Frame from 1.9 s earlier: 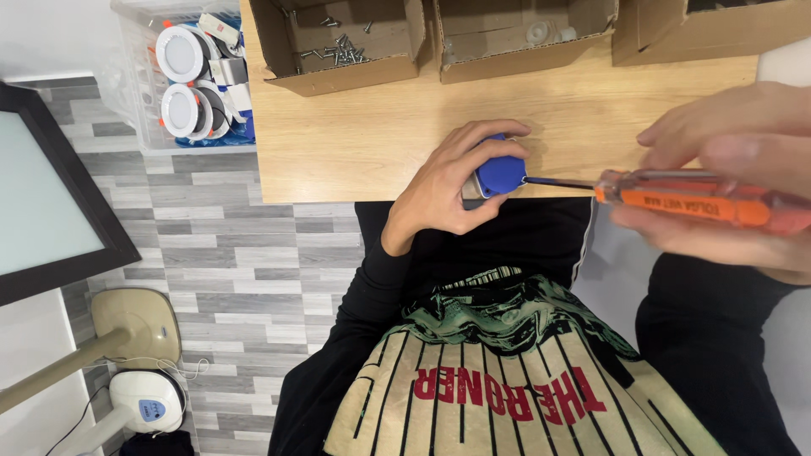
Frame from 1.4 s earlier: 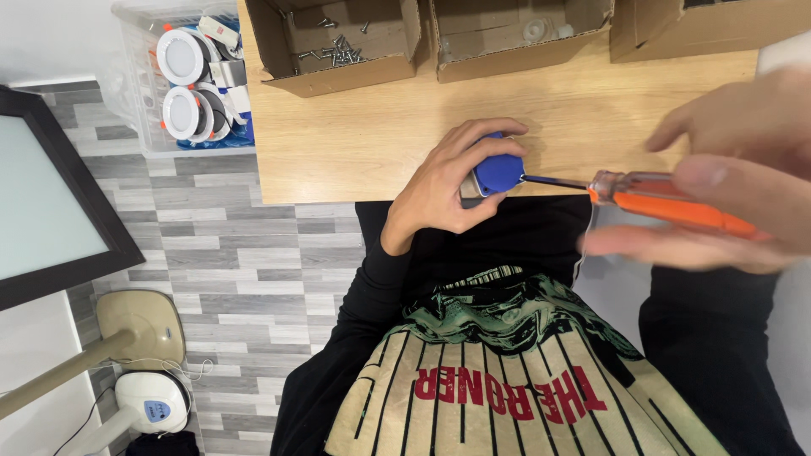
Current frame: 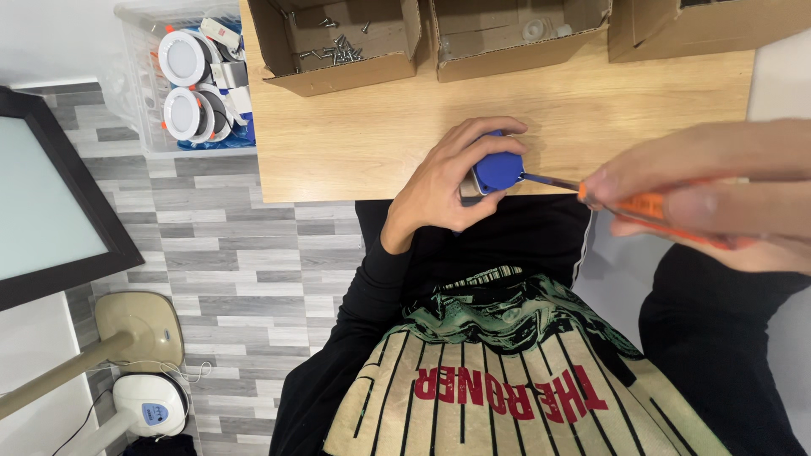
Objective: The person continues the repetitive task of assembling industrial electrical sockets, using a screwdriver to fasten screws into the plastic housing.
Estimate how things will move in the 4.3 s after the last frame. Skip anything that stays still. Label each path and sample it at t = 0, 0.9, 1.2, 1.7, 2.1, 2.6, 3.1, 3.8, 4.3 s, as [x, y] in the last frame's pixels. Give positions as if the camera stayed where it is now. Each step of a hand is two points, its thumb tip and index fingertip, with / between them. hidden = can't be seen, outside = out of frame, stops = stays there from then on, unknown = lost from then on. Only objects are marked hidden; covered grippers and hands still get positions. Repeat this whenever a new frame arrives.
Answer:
orange-handled screwdriver: [636, 205] [639, 203] [630, 206] [635, 194] [635, 213] [637, 187] [635, 191] [627, 193] [635, 186]
right hand: [660, 229]/[606, 195] [666, 223]/[632, 196] [663, 217]/[599, 202] [572, 225]/[672, 180] [681, 226]/[597, 189] [582, 188]/[661, 137] [639, 173]/[593, 168] [571, 216]/[632, 156] [623, 210]/[607, 154]

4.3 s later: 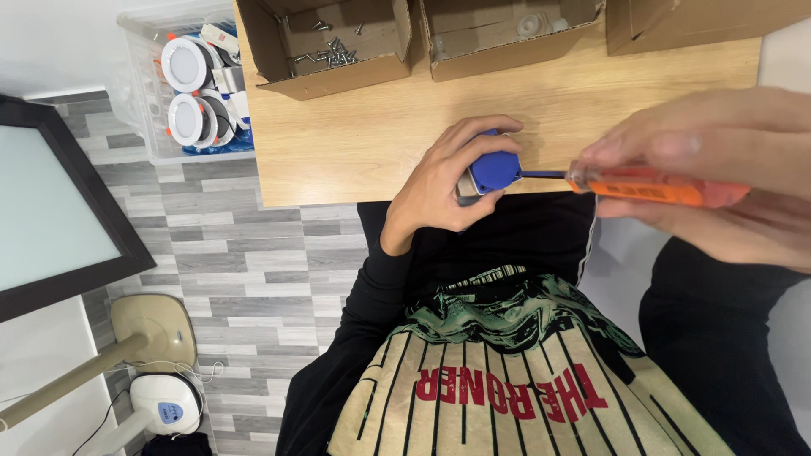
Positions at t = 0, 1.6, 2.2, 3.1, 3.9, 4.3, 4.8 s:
orange-handled screwdriver: [629, 182] [514, 53] [320, 18] [584, 157] [566, 257] [568, 257] [571, 238]
small silver screw: hidden hidden hidden [374, 138] [428, 252] [428, 248] [429, 227]
left hand: [504, 190]/[519, 151] [516, 177]/[501, 130] [509, 170]/[489, 130] [377, 161]/[368, 130] [429, 252]/[433, 245] [422, 247]/[428, 237] [418, 235]/[426, 228]
right hand: [616, 207]/[598, 151] [601, 41]/outside [332, 30]/[352, 1] [656, 174]/[737, 172] [623, 268]/[671, 265] [627, 271]/[673, 268] [630, 253]/[669, 250]

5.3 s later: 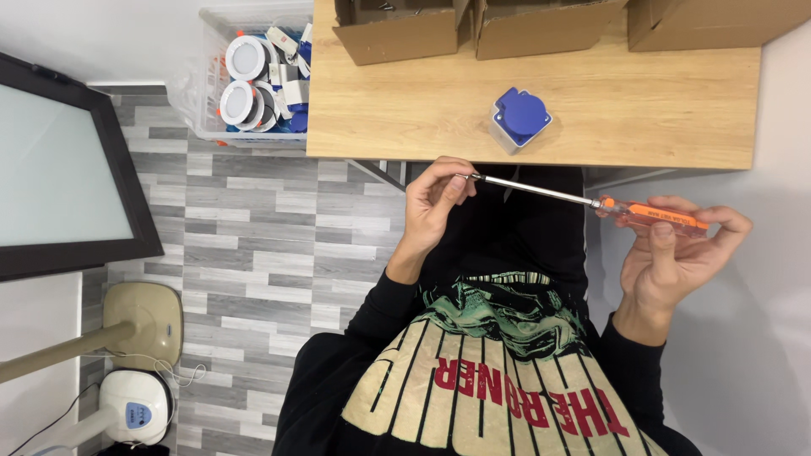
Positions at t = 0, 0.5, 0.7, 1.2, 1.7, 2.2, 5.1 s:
orange-handled screwdriver: [602, 205] [595, 229] [595, 220] [654, 187] [694, 195] [727, 166] outside
white socket housing with blue lid: [521, 119] [521, 119] [521, 119] [521, 119] [522, 120] [503, 141] [543, 89]
small silver screw: [466, 176] [455, 202] [455, 192] [504, 183] [525, 226] [548, 167] outside
left hand: [463, 180]/[472, 171] [454, 205]/[462, 197] [454, 195]/[464, 187] [521, 183]/[528, 174] [538, 125]/[556, 81] [523, 161]/[522, 93] [579, 77]/[573, 17]
right hand: [662, 219]/[704, 218] [655, 245]/[697, 245] [655, 236]/[698, 233] [735, 189]/[764, 177] [780, 186]/outside outside/[791, 155] outside

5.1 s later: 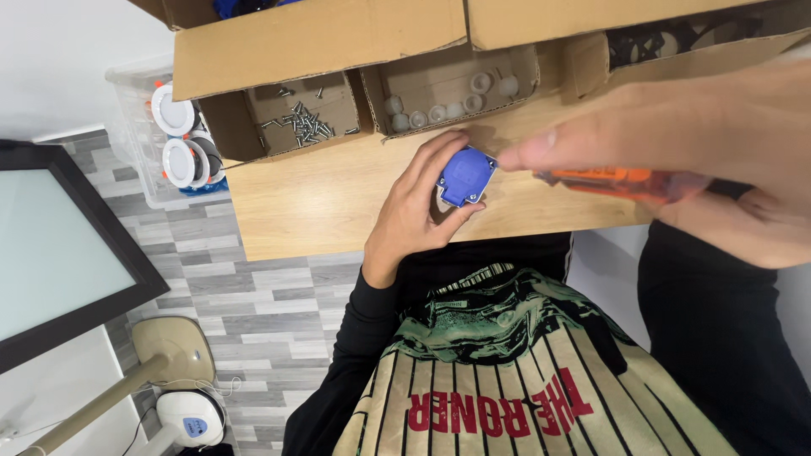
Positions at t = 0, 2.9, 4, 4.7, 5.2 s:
orange-handled screwdriver: [596, 177] [599, 179] [588, 191] [557, 150] [663, 139]

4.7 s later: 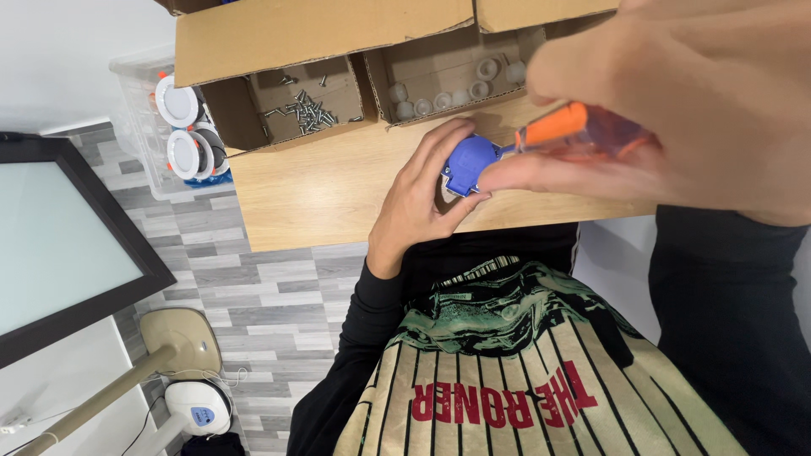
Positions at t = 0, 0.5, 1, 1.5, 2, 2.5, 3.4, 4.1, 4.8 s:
orange-handled screwdriver: [568, 129] [678, 118] [772, 101] outside outside outside outside outside outside
white socket housing with blue lid: [470, 167] [469, 168] [467, 175] [515, 200] [712, 25] outside outside [652, 45] [600, 10]
left hand: [489, 193]/[471, 128] [488, 193]/[470, 129] [497, 198]/[468, 140] [506, 293]/[429, 175] [606, 107]/[653, 160] [563, 178]/[659, 217] unknown
right hand: [509, 160]/[623, 152] [658, 112]/[622, 94] outside outside unknown

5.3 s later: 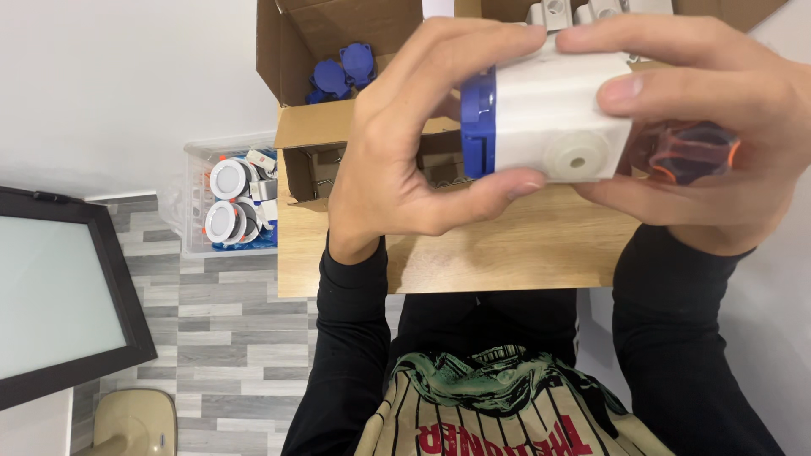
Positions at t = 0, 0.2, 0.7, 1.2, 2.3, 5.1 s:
orange-handled screwdriver: [682, 152] [718, 141] [704, 103] [724, 163] [706, 144] hidden
white socket housing with blue lid: [547, 117] [551, 97] [567, 110] [580, 122] [553, 120] hidden
left hand: [544, 173]/[528, 41] [551, 169]/[526, 47] [490, 141]/[540, 128] [523, 221]/[487, 52] [552, 179]/[516, 57] [234, 60]/[219, 41]
right hand: [566, 173]/[615, 93] [583, 198]/[671, 39] [633, 153]/[651, 90] [588, 182]/[657, 76] [564, 151]/[638, 68] unknown

